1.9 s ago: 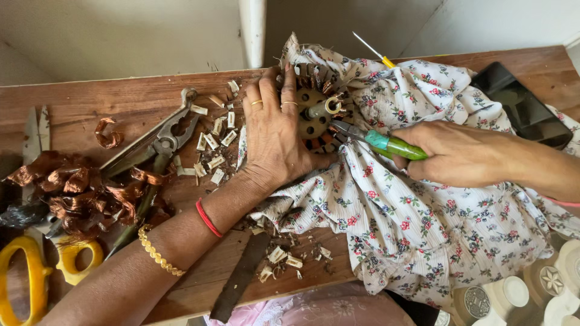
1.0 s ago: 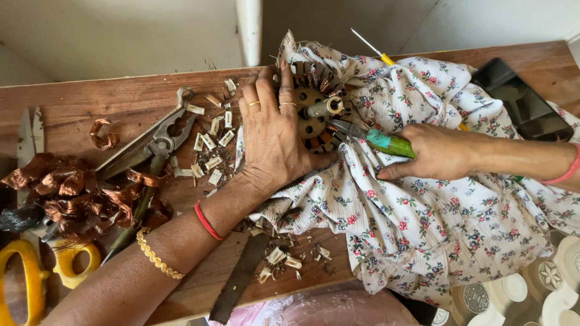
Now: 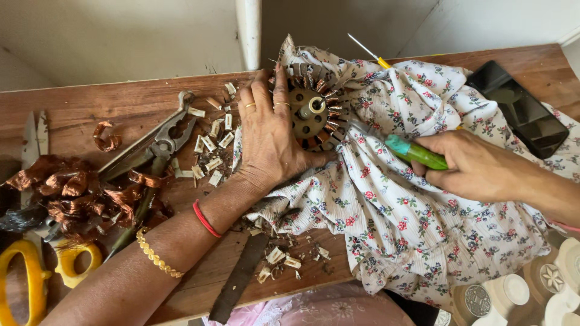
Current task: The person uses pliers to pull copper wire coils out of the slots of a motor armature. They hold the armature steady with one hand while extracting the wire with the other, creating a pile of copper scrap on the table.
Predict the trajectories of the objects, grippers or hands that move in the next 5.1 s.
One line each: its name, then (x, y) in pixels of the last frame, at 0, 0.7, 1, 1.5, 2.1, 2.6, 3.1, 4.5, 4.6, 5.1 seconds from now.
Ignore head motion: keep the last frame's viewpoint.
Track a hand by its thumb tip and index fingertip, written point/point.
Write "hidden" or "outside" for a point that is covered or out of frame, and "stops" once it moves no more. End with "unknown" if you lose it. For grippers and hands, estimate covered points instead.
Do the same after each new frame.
green-handled cutting pliers: (399, 148) (387, 128) (392, 129) (382, 124) (377, 126) (391, 103) (386, 148) (382, 139) stops
right hand: (429, 180)/(424, 174) (417, 132)/(426, 125) (417, 131)/(428, 127) (407, 127)/(415, 121) (408, 141)/(406, 127) (426, 111)/(418, 96) (430, 180)/(423, 168) (414, 170)/(432, 158) (413, 164)/(430, 159) (389, 183)/(413, 157)

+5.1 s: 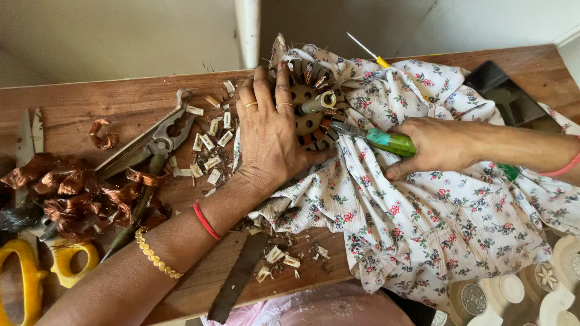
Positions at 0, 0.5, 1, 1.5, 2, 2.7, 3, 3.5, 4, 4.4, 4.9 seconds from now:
green-handled cutting pliers: (380, 139) (380, 140) (385, 142) (396, 148) (385, 146) stops
right hand: (388, 180)/(411, 155) (389, 174)/(405, 151) (433, 169)/(417, 136) (430, 181)/(413, 175) (414, 179)/(400, 171) (425, 176)/(414, 170) (417, 176)/(404, 167) (412, 179)/(415, 169) (386, 176)/(398, 152) (388, 186)/(413, 158) (401, 172)/(416, 161)

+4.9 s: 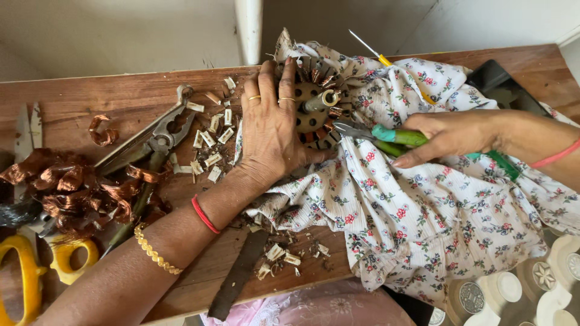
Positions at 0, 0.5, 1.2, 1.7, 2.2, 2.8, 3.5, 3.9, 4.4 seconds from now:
right hand: (401, 168)/(416, 158) (418, 176)/(415, 160) (411, 178)/(404, 171) (406, 168)/(423, 165) (401, 171)/(400, 140) (384, 180)/(409, 154) (412, 155)/(422, 142) (408, 169)/(391, 136) (403, 176)/(403, 153)

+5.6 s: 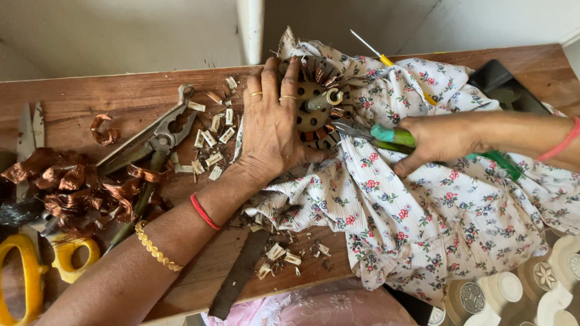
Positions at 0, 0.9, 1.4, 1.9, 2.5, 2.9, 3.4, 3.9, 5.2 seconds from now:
right hand: (394, 177)/(403, 153) (403, 179)/(406, 173) (400, 175)/(407, 168) (382, 171)/(406, 142) (380, 181)/(414, 157) (413, 166)/(403, 137) (413, 174)/(399, 166) (414, 183)/(421, 173) (408, 171)/(396, 166)

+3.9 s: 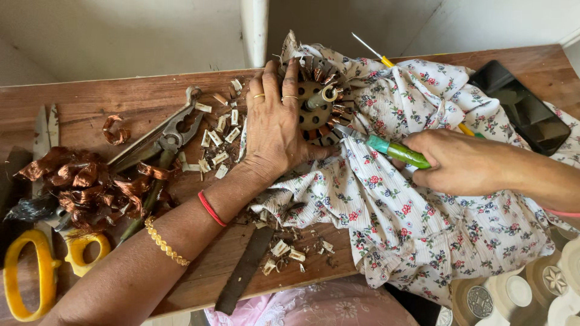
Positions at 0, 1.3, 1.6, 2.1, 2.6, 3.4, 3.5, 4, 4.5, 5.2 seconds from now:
green-handled cutting pliers: (381, 146) (375, 137) (373, 135) (380, 134) (377, 138) (385, 135) (384, 138) (384, 145) (375, 146) (379, 138)
right hand: (416, 181)/(423, 171) (409, 169)/(397, 164) (407, 164)/(417, 157) (400, 160)/(399, 135) (378, 177)/(408, 164) (406, 164)/(403, 153) (399, 168)/(416, 153) (407, 181)/(405, 174) (400, 173)/(413, 168) (379, 165)/(402, 157)

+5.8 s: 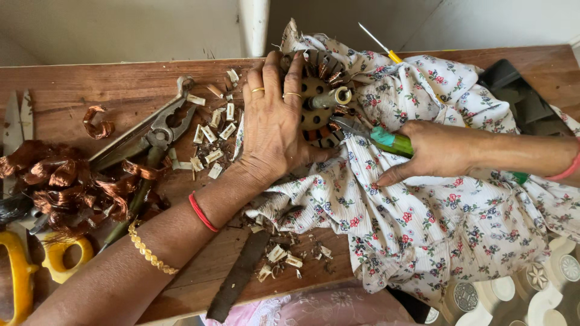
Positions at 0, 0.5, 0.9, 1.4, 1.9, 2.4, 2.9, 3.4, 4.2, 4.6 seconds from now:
green-handled cutting pliers: (384, 139) (388, 137) (432, 103) (376, 56) (353, 88) (354, 89) (354, 90) (352, 91) (353, 103) (357, 86)
motor armature with copper coils: (314, 102) (313, 104) (312, 99) (311, 95) (307, 93) (305, 91) (305, 91) (305, 91) (301, 87) (286, 89)
left hand: (327, 156)/(293, 53) (333, 161)/(289, 53) (349, 161)/(273, 55) (339, 159)/(272, 37) (336, 146)/(271, 37) (335, 143)/(268, 39) (330, 153)/(271, 39) (324, 151)/(266, 40) (314, 146)/(258, 38) (318, 139)/(227, 49)
right hand: (386, 187)/(420, 162) (393, 154)/(402, 145) (422, 134)/(435, 107) (363, 82)/(370, 70) (346, 100)/(353, 62) (348, 103)/(354, 61) (347, 107)/(355, 62) (344, 110)/(355, 58) (344, 118)/(353, 63) (349, 110)/(368, 71)

